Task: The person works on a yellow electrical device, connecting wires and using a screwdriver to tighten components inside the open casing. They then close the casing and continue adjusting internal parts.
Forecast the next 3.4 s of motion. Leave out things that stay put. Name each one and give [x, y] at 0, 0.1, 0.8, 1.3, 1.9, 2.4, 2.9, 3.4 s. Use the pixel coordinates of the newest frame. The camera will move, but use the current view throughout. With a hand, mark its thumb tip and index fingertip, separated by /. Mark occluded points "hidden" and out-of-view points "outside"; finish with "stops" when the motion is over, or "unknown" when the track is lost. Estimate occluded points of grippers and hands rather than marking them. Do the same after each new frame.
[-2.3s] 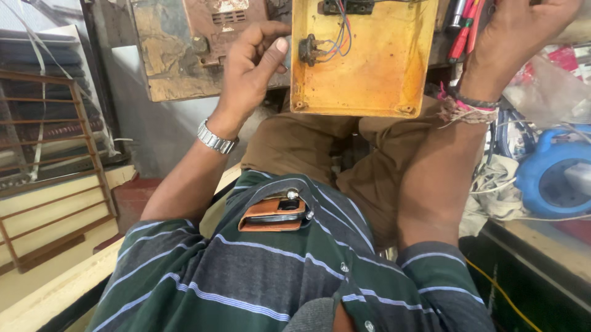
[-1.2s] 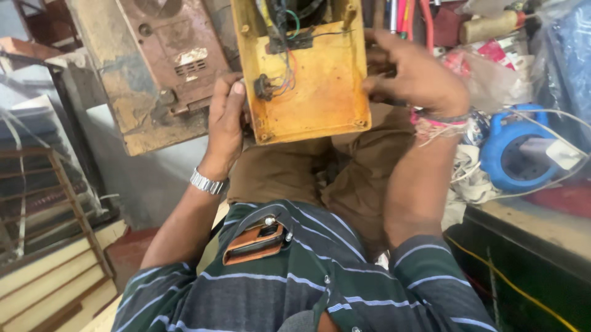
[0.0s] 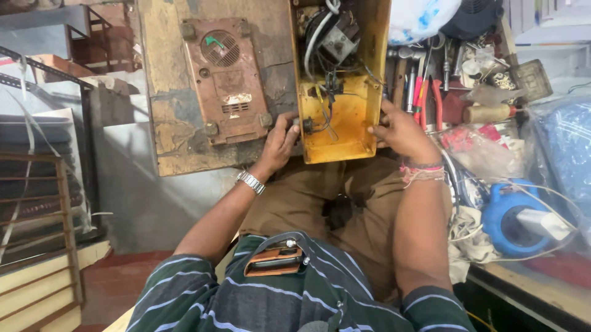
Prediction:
yellow open appliance casing: [339, 74] [341, 72] [329, 80] [326, 79] stops
white plastic bag with blue print, holding a jar: [422, 18] [422, 18] outside outside [515, 19] [517, 31] outside outside
left hand: [297, 126]/[297, 114] [297, 127]/[295, 114] [291, 136]/[283, 117] [292, 137]/[283, 120] [296, 139]/[283, 115] [297, 141]/[281, 115] stops
right hand: [372, 128]/[371, 97] [371, 124]/[370, 98] [431, 5]/[454, 4] [436, 9]/[437, 6] [540, 43]/[534, 30] [556, 43]/outside unknown

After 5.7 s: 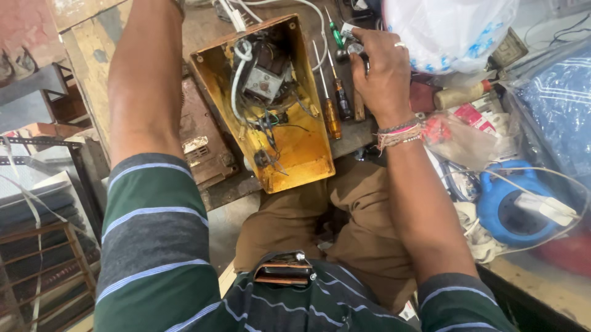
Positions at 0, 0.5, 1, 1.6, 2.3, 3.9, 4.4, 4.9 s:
right hand: [356, 57]/[358, 32] [356, 56]/[358, 36] [357, 55]/[356, 39] [352, 52]/[352, 39] [360, 46]/[348, 36] [359, 40]/[348, 25] [363, 43]/[351, 30] [343, 82]/[396, 39]

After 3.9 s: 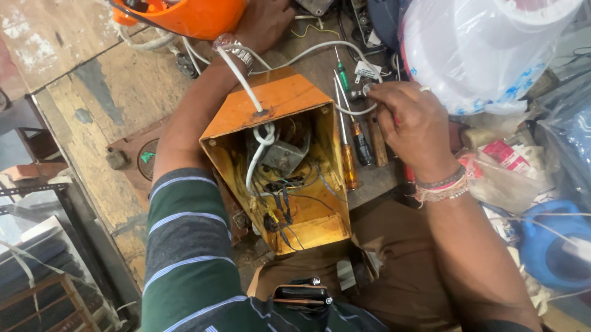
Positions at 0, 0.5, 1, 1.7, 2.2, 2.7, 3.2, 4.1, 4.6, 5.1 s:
yellow open appliance casing: [282, 161] [282, 161] [282, 161] [288, 195] [298, 180] [312, 214] [319, 283] stops
dark-handled paintbrush: hidden hidden hidden [450, 194] [423, 185] [368, 231] [312, 227] [317, 225] [309, 189] [308, 194]
left hand: [286, 19]/[286, 15] [269, 4]/[275, 6] [394, 285]/[453, 285] [285, 253]/[251, 243] [292, 204]/[265, 186] [305, 190]/[262, 170] stops
right hand: [384, 105]/[373, 92] [390, 110]/[378, 99] [391, 201]/[480, 196] [435, 184]/[457, 177] [421, 189]/[422, 169] [358, 239]/[362, 234] [307, 230]/[307, 222] [304, 228]/[305, 222] [304, 208]/[299, 197] [302, 201]/[299, 192]

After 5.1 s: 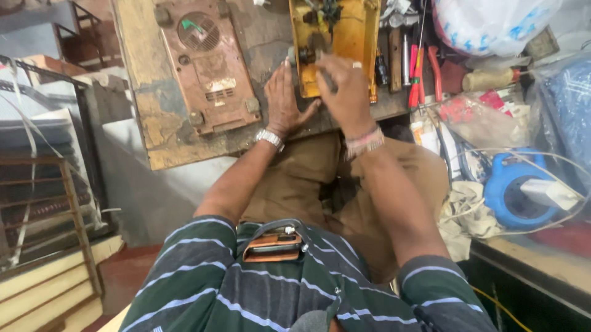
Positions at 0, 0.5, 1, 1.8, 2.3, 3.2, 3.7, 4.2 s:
dark-handled paintbrush: [324, 66] [323, 95] [368, 24] [356, 31] [341, 45] [337, 51] [356, 46] [363, 69]
right hand: [317, 74]/[316, 62] [326, 92]/[326, 83] [358, 46]/[363, 36] [356, 29]/[362, 20] [347, 39]/[351, 30] [334, 43]/[335, 33] [358, 63]/[354, 49] [355, 82]/[358, 76]

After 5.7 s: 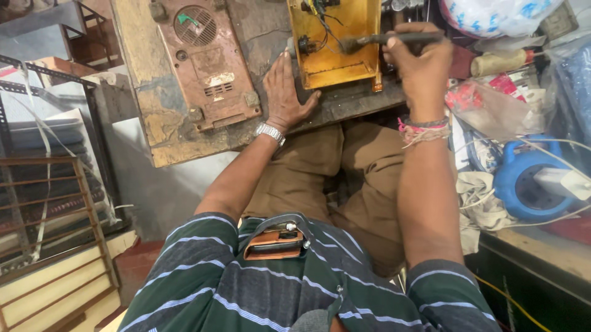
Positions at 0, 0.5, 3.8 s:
dark-handled paintbrush: [388, 40] [413, 35] [444, 53]
left hand: [319, 92]/[286, 54] [318, 91]/[291, 54] [349, 157]/[352, 123]
right hand: [392, 40]/[397, 30] [422, 28]/[423, 30] [416, 43]/[446, 38]

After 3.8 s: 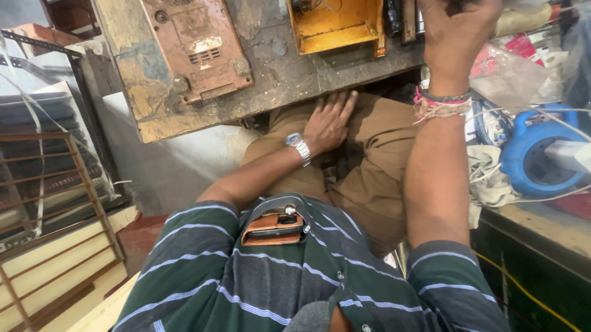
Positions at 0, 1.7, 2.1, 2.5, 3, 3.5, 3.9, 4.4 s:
dark-handled paintbrush: [454, 6] hidden outside outside outside outside [375, 25] outside
left hand: [345, 129]/[349, 92] [348, 125]/[358, 88] [346, 121]/[352, 85] [351, 122]/[357, 88] [350, 123]/[359, 100] [312, 55]/[280, 23] [318, 60]/[286, 23] [319, 61]/[290, 22]

